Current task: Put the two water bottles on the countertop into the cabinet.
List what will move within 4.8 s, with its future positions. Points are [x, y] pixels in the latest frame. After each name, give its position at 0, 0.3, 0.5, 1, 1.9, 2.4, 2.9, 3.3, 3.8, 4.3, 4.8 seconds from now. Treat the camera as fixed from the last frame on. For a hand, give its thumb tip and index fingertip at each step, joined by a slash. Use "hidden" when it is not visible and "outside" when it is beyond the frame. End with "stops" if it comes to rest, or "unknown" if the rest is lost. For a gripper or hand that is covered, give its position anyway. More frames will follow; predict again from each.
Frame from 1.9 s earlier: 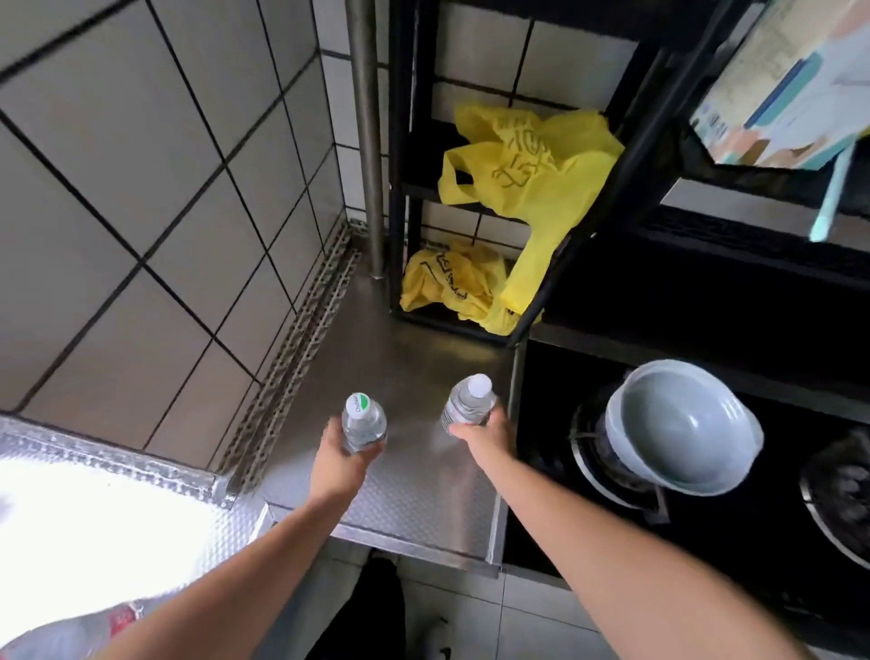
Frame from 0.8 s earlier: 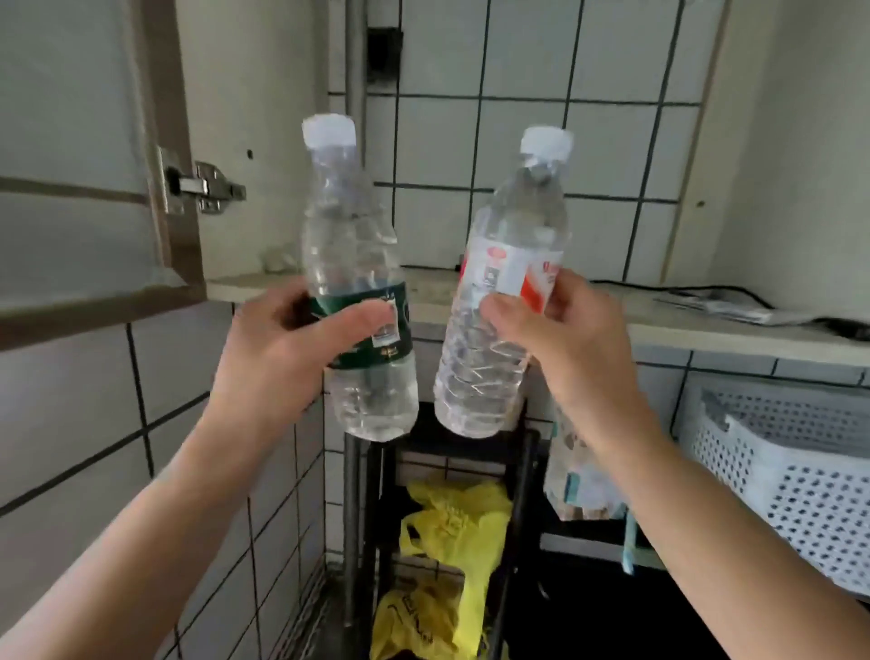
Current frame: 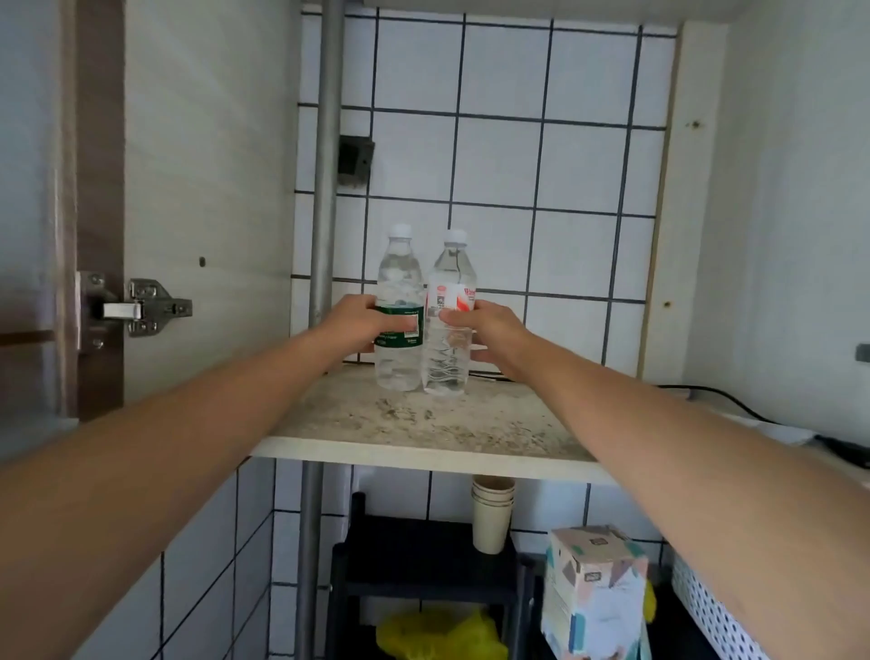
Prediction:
left hand: [416, 325]/[400, 313] [419, 324]/[405, 318] [421, 330]/[391, 322] outside unknown
right hand: [435, 318]/[441, 310] [442, 318]/[443, 314] [448, 320]/[457, 321] outside outside unknown

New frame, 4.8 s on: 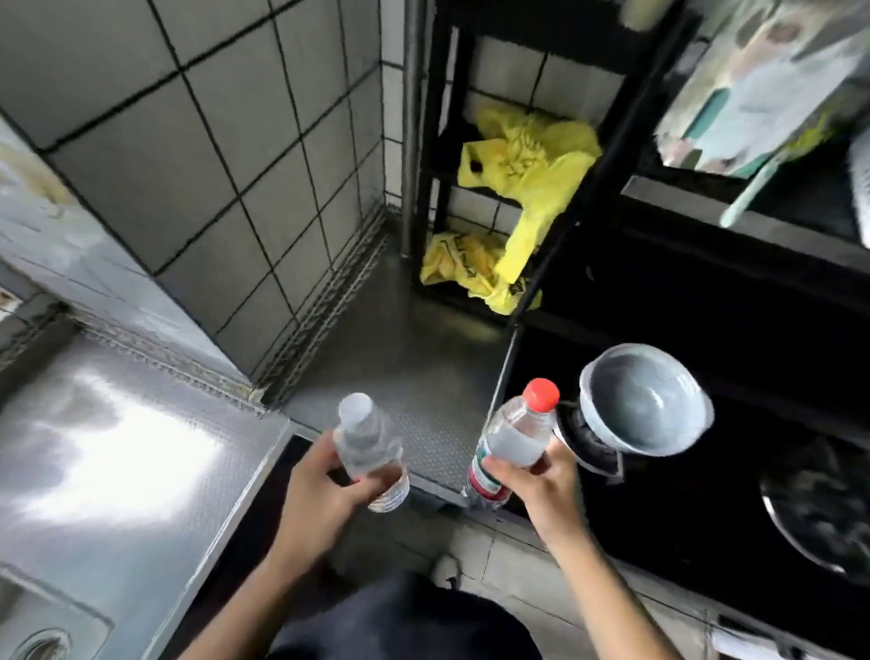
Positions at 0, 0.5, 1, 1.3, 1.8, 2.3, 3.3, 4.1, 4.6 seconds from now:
white-capped bottle with red and white label: [370, 453] [560, 170] hidden hidden outside outside outside hidden hidden
red-capped water bottle: [513, 444] [708, 182] hidden hidden hidden outside hidden hidden hidden
left hand: [397, 476]/[378, 440] [598, 173]/[568, 143] unknown
right hand: [486, 459]/[497, 442] [685, 181]/[710, 137] unknown

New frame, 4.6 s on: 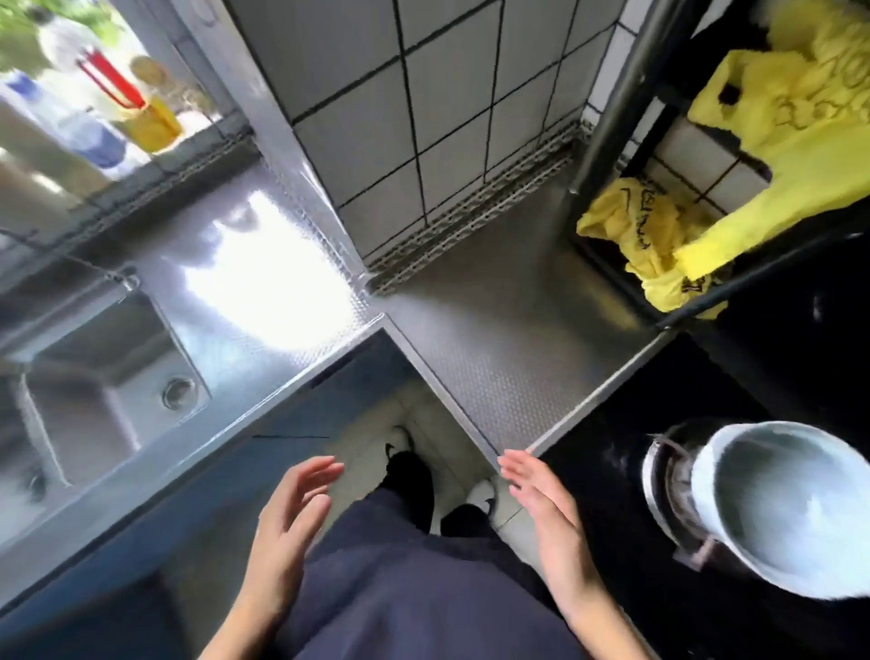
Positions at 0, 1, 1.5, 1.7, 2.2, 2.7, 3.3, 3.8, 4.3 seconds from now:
left hand: [328, 495]/[339, 463] outside outside outside outside outside outside outside outside
right hand: [516, 488]/[502, 455] outside outside outside outside outside outside outside outside/[173, 636]

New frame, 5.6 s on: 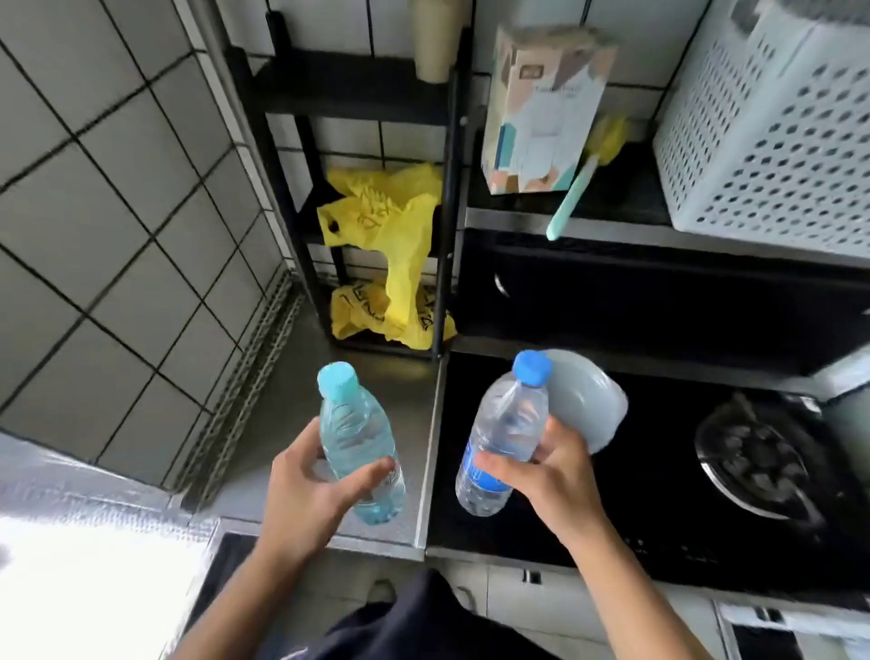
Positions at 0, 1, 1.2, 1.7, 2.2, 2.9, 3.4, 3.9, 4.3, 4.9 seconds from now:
teal water bottle: [360, 445] hidden outside outside outside hidden hidden hidden hidden hidden
blue-capped bottle with blue label: [503, 435] hidden outside outside outside hidden hidden hidden hidden hidden

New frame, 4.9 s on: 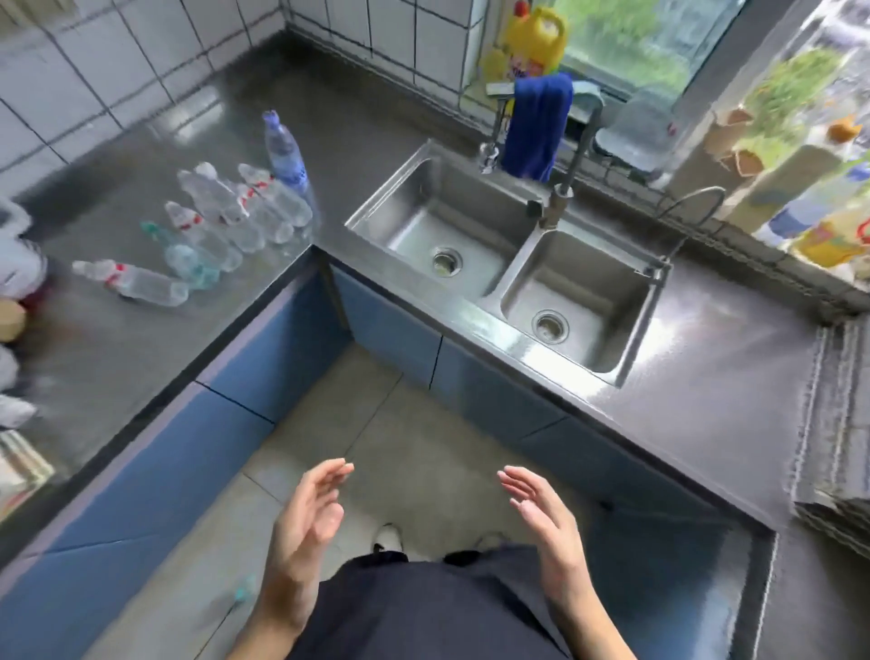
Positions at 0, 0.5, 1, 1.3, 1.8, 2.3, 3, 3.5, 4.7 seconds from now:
white-capped bottle with red and white label: [133, 282] [133, 282] [133, 282] [133, 282] [131, 278] [156, 301] [55, 354] [119, 328] [472, 397]
teal water bottle: [182, 256] [182, 256] [182, 256] [182, 256] [178, 254] [186, 279] [210, 262] [285, 303] [536, 592]
left hand: [343, 502]/[352, 466] [251, 364]/[255, 346] [136, 362]/[132, 350] [34, 319]/[40, 314] [101, 255]/[108, 268] [145, 265]/[141, 283] [61, 313]/[22, 326] [117, 320]/[90, 303] [473, 433]/[493, 387]
right hand: [510, 502]/[499, 472] [394, 327]/[384, 322] [268, 265]/[262, 272] [184, 249]/[180, 246] [141, 243]/[163, 236] [147, 271]/[169, 270] [158, 262]/[177, 251] [233, 303]/[249, 283] [512, 556]/[551, 571]

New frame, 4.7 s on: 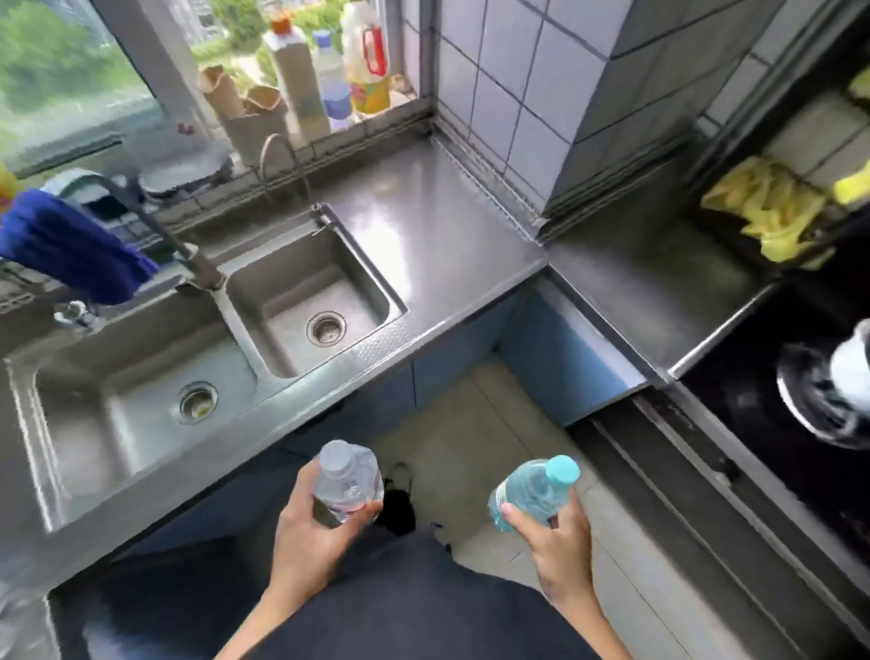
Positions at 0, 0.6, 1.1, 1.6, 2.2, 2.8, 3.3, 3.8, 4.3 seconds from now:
white-capped bottle with red and white label: [348, 480] [497, 314] [698, 287] outside outside hidden hidden hidden hidden
teal water bottle: [534, 493] [612, 383] [811, 412] outside outside hidden hidden hidden hidden
left hand: [380, 514]/[345, 465] [512, 346]/[500, 310] [714, 313]/[688, 286] outside outside unknown
right hand: [501, 511]/[522, 482] [580, 385]/[604, 378] [761, 411]/[803, 401] outside outside unknown

